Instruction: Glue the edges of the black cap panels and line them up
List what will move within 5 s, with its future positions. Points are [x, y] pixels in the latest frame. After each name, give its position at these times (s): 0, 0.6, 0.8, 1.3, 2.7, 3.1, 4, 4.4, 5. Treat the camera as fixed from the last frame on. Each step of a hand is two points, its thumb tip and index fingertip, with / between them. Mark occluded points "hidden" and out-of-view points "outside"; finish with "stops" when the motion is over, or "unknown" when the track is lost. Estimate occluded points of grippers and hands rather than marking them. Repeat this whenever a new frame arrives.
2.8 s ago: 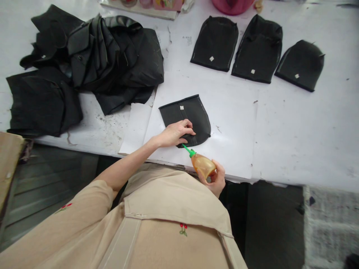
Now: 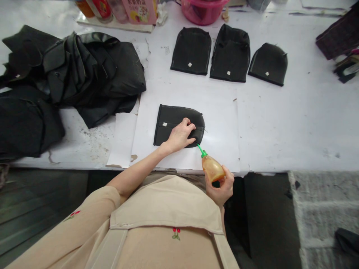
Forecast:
glue bottle with green nozzle: [212, 167] [212, 168] [210, 167] [204, 168] [193, 167] [189, 164] [175, 159] [177, 160] [187, 160]
left hand: [193, 138]/[194, 132] [193, 138]/[194, 131] [193, 138]/[194, 131] [193, 138]/[194, 131] [181, 139]/[182, 133] [160, 126]/[162, 125] [159, 130]/[156, 128] [159, 130]/[156, 128] [158, 126]/[155, 128]
right hand: [204, 172]/[222, 167] [204, 173]/[222, 168] [202, 172]/[220, 167] [198, 172]/[214, 166] [187, 171]/[201, 163] [183, 170]/[197, 160] [172, 165]/[181, 152] [176, 167]/[183, 153] [188, 162]/[194, 155]

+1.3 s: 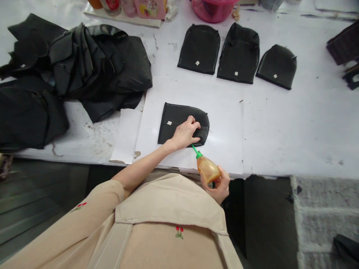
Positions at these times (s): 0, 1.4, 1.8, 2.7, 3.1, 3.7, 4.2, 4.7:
glue bottle with green nozzle: [208, 168] [196, 166] [192, 163] [179, 158] [181, 158] [191, 159] [273, 163] [286, 165]
black cap panel with white sticker: [183, 125] [185, 125] [185, 125] [184, 125] [184, 124] [184, 127] [185, 130] [202, 131]
left hand: [198, 138]/[198, 131] [185, 138]/[187, 132] [165, 124]/[167, 123] [163, 127]/[160, 126] [163, 127]/[161, 126] [162, 124]/[160, 126] [168, 120]/[163, 120] [195, 125]/[195, 112]
right hand: [201, 172]/[218, 167] [190, 171]/[205, 163] [186, 169]/[201, 160] [176, 164]/[186, 151] [179, 165]/[188, 152] [192, 162]/[199, 154] [285, 166]/[274, 159] [293, 169]/[286, 166]

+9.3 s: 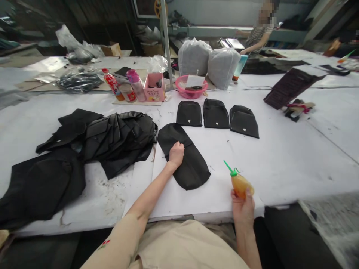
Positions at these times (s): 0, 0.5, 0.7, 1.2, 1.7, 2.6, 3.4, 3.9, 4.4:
glue bottle with green nozzle: [241, 185] [250, 188] [242, 184] [225, 171] [220, 165] [219, 164] [221, 172] [220, 169] [221, 178]
black cap panel with white sticker: [187, 161] [186, 169] [183, 179] [183, 174] stops
left hand: [182, 149]/[183, 150] [186, 146]/[184, 148] [193, 156]/[190, 156] [197, 174]/[195, 160] stops
right hand: [247, 187]/[244, 185] [257, 190]/[253, 188] [249, 186]/[245, 185] [225, 172]/[232, 170] [217, 167]/[226, 161] [216, 165]/[223, 157] [218, 175]/[226, 166] [218, 171]/[225, 164] [219, 181]/[226, 172]

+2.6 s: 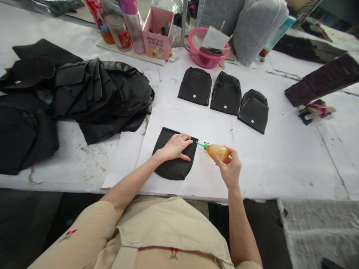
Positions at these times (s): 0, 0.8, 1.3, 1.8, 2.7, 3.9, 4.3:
glue bottle with green nozzle: [217, 153] [217, 162] [217, 158] [215, 167] [214, 180] [209, 193] [210, 192]
left hand: [189, 159]/[192, 143] [189, 159]/[192, 143] [189, 159]/[192, 143] [189, 158]/[192, 143] [183, 177]/[185, 172] [180, 174]/[178, 175] [180, 173]/[179, 175]
right hand: [214, 154]/[223, 147] [214, 164]/[223, 157] [214, 161]/[223, 154] [212, 171]/[221, 162] [211, 184]/[220, 175] [207, 198]/[215, 187] [207, 197]/[216, 186]

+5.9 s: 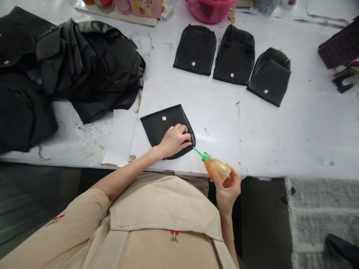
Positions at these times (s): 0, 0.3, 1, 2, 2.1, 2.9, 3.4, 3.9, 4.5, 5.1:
glue bottle with green nozzle: [217, 169] [213, 167] [209, 169] [205, 171] [204, 171] [202, 174] [197, 173] [194, 173] [189, 173] [206, 170]
left hand: [190, 143]/[187, 141] [190, 143]/[187, 142] [189, 142]/[187, 140] [177, 150]/[180, 144] [178, 150]/[181, 144] [174, 150]/[178, 147] [170, 154]/[173, 150] [170, 149]/[172, 150] stops
right hand: [214, 173]/[226, 166] [208, 171]/[222, 164] [205, 174]/[219, 166] [200, 177]/[214, 167] [200, 177]/[213, 167] [196, 179]/[209, 169] [192, 179]/[205, 168] unknown

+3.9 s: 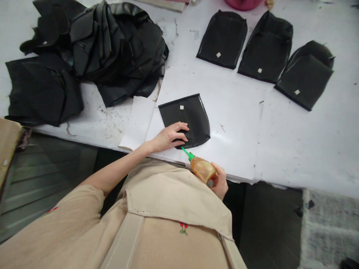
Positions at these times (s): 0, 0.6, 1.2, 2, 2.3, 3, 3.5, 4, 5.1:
glue bottle with green nozzle: [206, 169] [201, 168] [219, 168] [241, 173] [226, 171] [225, 171] [221, 171] [211, 169] [197, 161]
black cap panel with white sticker: [185, 121] [185, 121] [186, 121] [190, 121] stops
left hand: [184, 142]/[186, 143] [184, 142]/[186, 143] [184, 143]/[187, 143] [204, 140]/[204, 134] [206, 139]/[205, 134] [204, 139]/[207, 133] [205, 139]/[207, 133] [204, 137]/[207, 133] [169, 125]/[170, 119]

